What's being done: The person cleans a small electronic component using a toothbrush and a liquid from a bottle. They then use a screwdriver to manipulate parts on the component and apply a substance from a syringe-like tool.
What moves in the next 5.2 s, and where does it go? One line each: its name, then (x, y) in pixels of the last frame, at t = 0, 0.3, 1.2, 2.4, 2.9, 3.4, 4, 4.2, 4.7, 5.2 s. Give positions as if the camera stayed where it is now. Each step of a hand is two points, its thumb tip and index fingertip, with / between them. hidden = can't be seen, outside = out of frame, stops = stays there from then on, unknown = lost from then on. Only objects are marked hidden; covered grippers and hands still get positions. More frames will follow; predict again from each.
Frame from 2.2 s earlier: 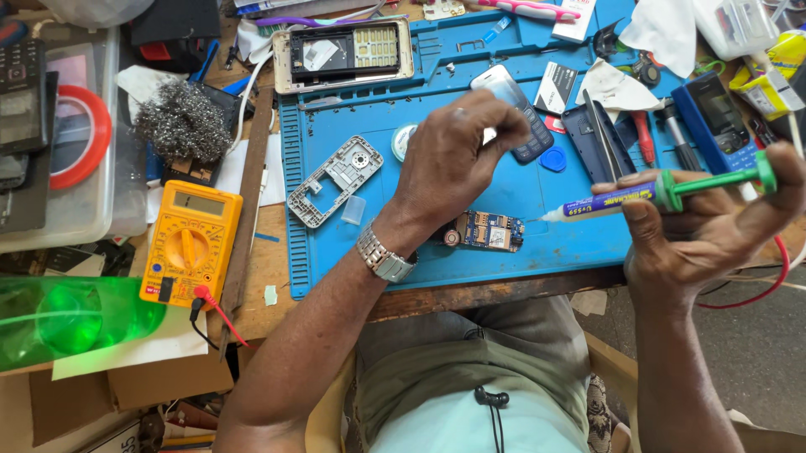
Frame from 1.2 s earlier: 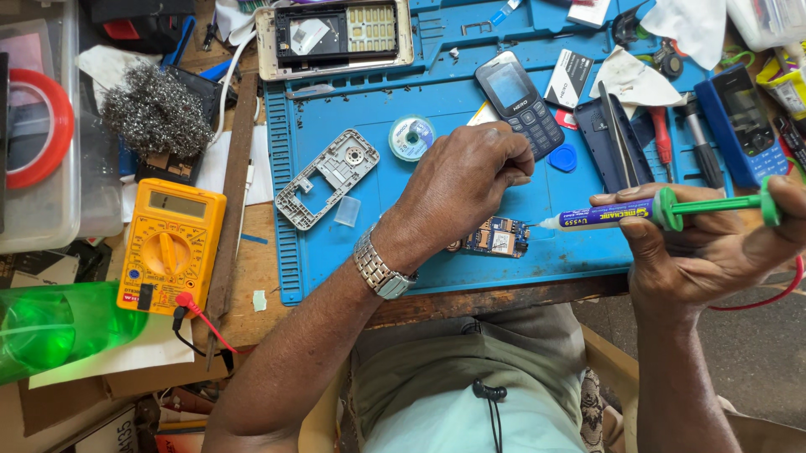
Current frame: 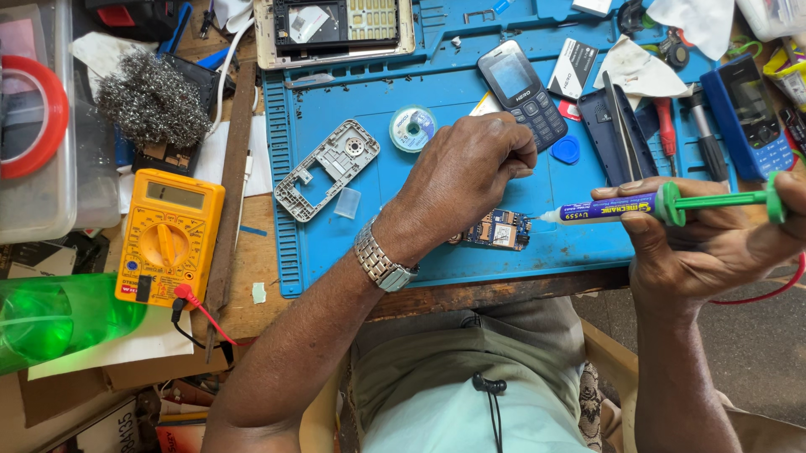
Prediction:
flux syringe with green plunger: (652, 205) (654, 204) (657, 63) (570, 62) stops
left hand: (526, 165)/(521, 168) (526, 165)/(522, 166) (550, 117)/(548, 105) (532, 195)/(536, 187) (540, 209)/(544, 202) (565, 215)/(570, 210) (588, 214)/(594, 206) (591, 217)/(594, 205) (583, 215)/(587, 203) (533, 194)/(541, 184)
right hand: (632, 213)/(764, 191) (636, 208)/(699, 194) (633, 112)/(685, 6) outside unknown

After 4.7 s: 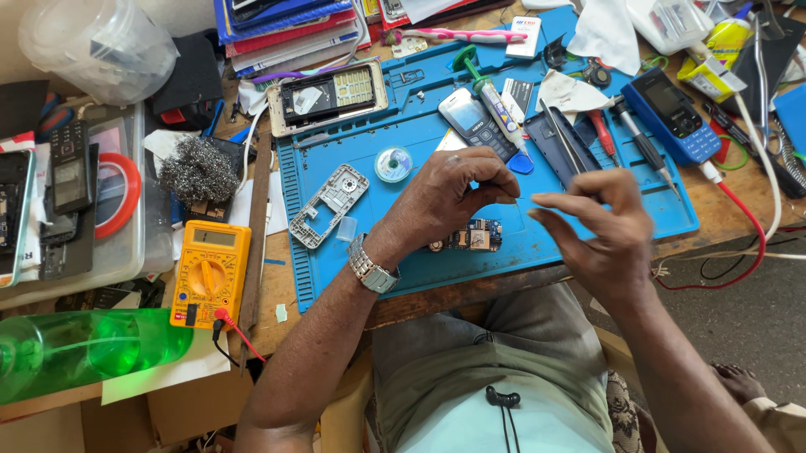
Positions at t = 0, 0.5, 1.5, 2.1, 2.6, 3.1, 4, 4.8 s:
yellow soldering iron: hidden hidden hidden hidden hidden (620, 241) (616, 246) (595, 250)
left hand: (513, 201)/(512, 191) (482, 196)/(486, 188) (472, 189)/(480, 186) (475, 212)/(473, 205) (472, 214)/(472, 212) (476, 216)/(473, 211) stops
right hand: (534, 214)/(542, 198) outside outside unknown

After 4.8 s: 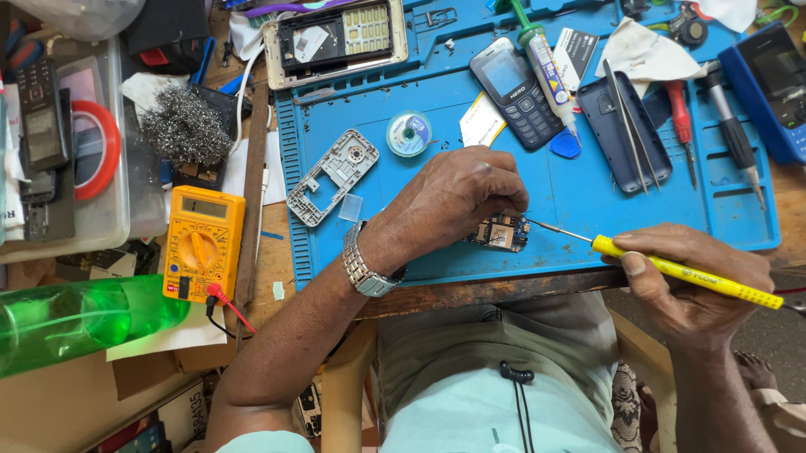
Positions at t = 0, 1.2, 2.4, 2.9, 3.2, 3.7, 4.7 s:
left hand: (517, 213)/(516, 206) (519, 214)/(517, 210) (522, 212)/(519, 209) (522, 212)/(519, 208) (522, 210)/(517, 206) (522, 213)/(518, 208) (506, 243)/(516, 210)

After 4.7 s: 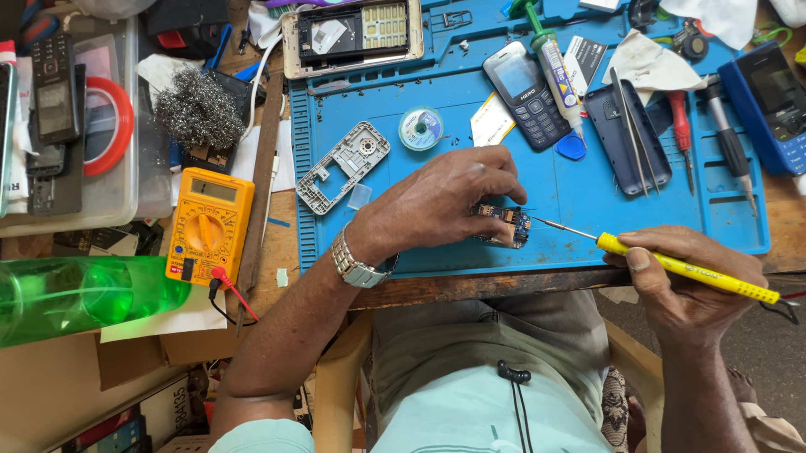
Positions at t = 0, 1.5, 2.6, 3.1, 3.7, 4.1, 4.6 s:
yellow soldering iron: (661, 262) (653, 254) (645, 252) (644, 252) (643, 251) (643, 252) (650, 251)
right hand: (637, 242)/(635, 241) (628, 237)/(628, 235) (621, 235)/(621, 233) (620, 236)/(620, 232) (620, 236)/(620, 232) (618, 234)/(619, 231) (628, 235)/(626, 232)

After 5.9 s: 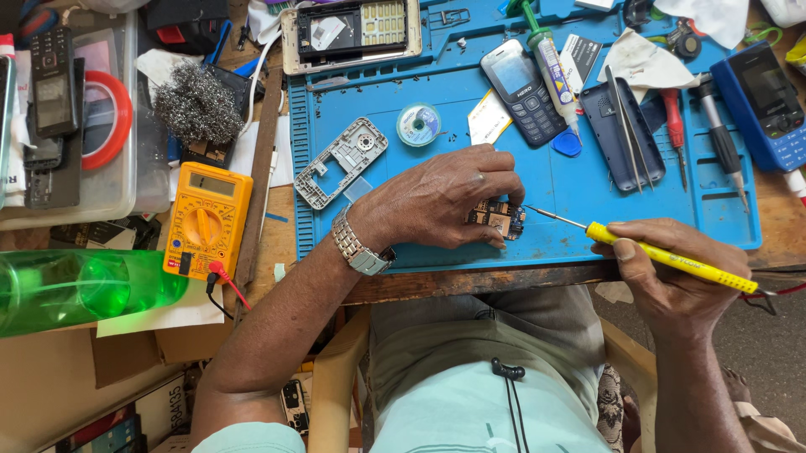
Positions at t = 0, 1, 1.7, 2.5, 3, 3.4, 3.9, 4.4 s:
yellow soldering iron: (646, 249) (641, 251) (640, 252) (637, 252) (632, 257) stops

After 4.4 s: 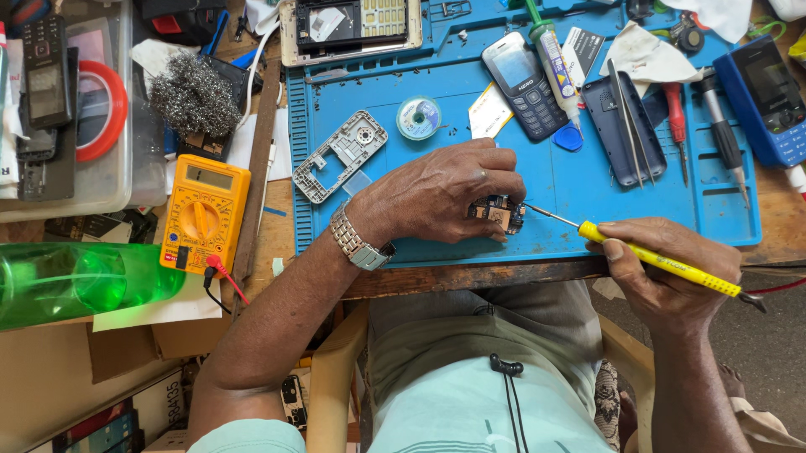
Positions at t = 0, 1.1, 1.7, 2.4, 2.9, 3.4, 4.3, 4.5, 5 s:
left hand: (498, 243)/(511, 205) (498, 244)/(509, 208) (498, 242)/(511, 204) (503, 236)/(506, 196) (507, 193)/(499, 192) (501, 192)/(503, 188) (497, 223)/(507, 201) stops

